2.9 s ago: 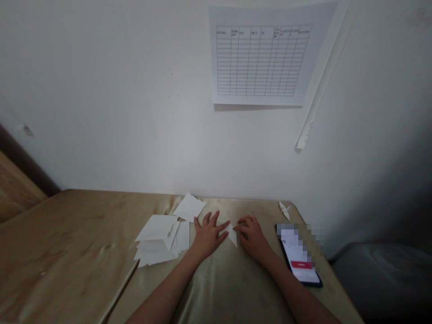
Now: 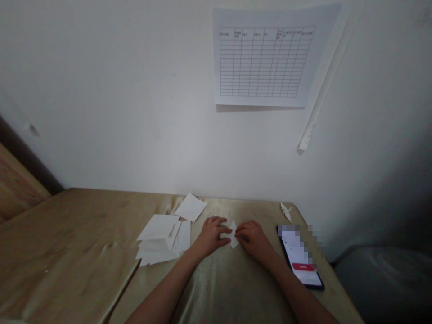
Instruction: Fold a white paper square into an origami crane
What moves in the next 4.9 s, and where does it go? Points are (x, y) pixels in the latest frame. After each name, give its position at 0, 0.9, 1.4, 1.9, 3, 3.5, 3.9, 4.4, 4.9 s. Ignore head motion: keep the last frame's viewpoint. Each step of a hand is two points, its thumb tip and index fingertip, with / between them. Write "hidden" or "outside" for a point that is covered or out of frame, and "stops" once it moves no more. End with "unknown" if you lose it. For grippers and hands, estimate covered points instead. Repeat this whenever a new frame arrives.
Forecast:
left hand: (229, 243)/(232, 233) (232, 250)/(233, 248) (232, 239)/(232, 240) (235, 247)/(233, 230) (231, 234)/(230, 231) stops
right hand: (239, 237)/(234, 238) (239, 239)/(234, 238) (236, 243)/(234, 240) (240, 238)/(236, 238) (239, 230)/(237, 233) (238, 229)/(238, 232) (237, 229)/(238, 232) stops

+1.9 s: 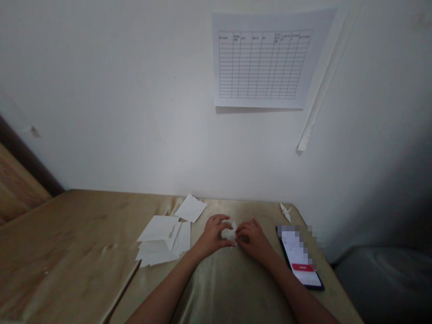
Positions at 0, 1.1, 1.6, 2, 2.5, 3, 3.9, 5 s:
left hand: (235, 248)/(233, 231) (231, 235)/(230, 231) (230, 232)/(230, 231) (230, 232)/(230, 230) (231, 233)/(230, 229) (230, 233)/(231, 228) (230, 232)/(232, 224) (226, 230)/(228, 227)
right hand: (239, 239)/(235, 239) (239, 231)/(237, 233) (238, 230)/(238, 232) (237, 230)/(238, 232) (239, 231)/(239, 228) (239, 231)/(239, 229) (239, 232)/(238, 228) (237, 236)/(233, 231)

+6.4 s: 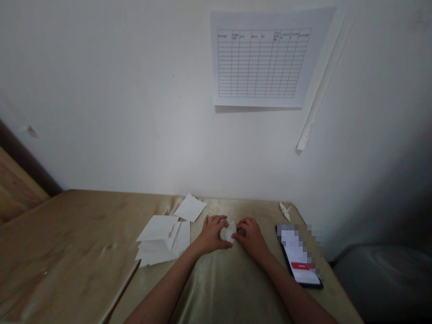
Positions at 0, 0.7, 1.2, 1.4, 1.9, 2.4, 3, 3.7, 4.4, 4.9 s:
left hand: (230, 250)/(229, 229) (230, 249)/(229, 228) (231, 234)/(229, 231) (232, 229)/(232, 227) (231, 226)/(232, 226) (233, 232)/(231, 230) (233, 232)/(231, 229) (232, 231)/(231, 228) (228, 222)/(230, 222) (230, 226)/(230, 225)

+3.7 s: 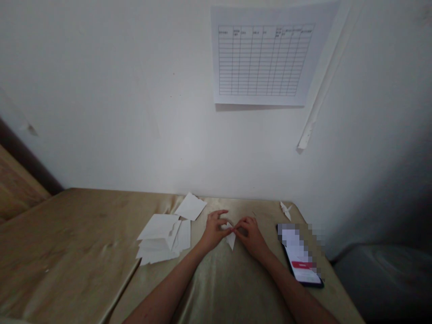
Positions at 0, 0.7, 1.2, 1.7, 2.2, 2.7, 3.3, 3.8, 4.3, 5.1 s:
left hand: (232, 230)/(231, 226) (228, 221)/(230, 221) (231, 225)/(230, 224) (233, 226)/(232, 224) (229, 221)/(230, 220) (229, 230)/(230, 228) (230, 232)/(230, 230) stops
right hand: (234, 230)/(234, 231) (235, 231)/(235, 232) (237, 229)/(236, 230) (237, 230)/(236, 231) (240, 228)/(237, 230) (243, 228)/(240, 228) (241, 230)/(238, 230) (240, 230)/(237, 231) (239, 232)/(237, 231) (233, 243)/(235, 229)

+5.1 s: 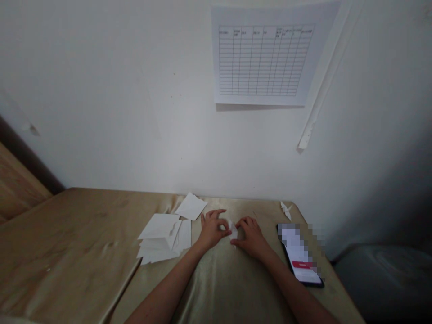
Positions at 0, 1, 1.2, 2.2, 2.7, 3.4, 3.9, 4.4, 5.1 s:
left hand: (230, 233)/(228, 231) (234, 233)/(232, 234) (234, 234)/(232, 236) (234, 234)/(233, 233) (232, 229)/(232, 228) (232, 227)/(233, 227) (231, 225)/(232, 225) (231, 223)/(232, 223) (231, 232)/(232, 231)
right hand: (233, 243)/(235, 229) (235, 227)/(235, 228) (236, 226)/(236, 228) (237, 225)/(236, 226) (238, 228)/(237, 228) (237, 231)/(236, 233) stops

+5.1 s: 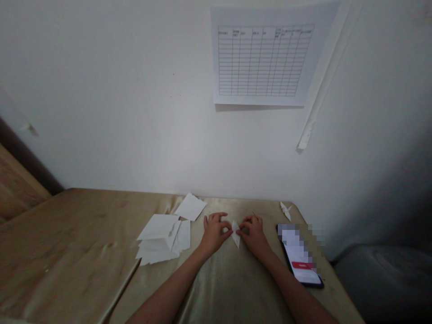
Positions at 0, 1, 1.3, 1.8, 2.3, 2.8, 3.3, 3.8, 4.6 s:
left hand: (230, 232)/(231, 232) (231, 233)/(232, 229) (233, 236)/(234, 234) (234, 240)/(234, 234) (231, 245)/(234, 232) (229, 246)/(233, 229) (230, 237)/(231, 235) (231, 236)/(235, 227) (235, 235)/(235, 223)

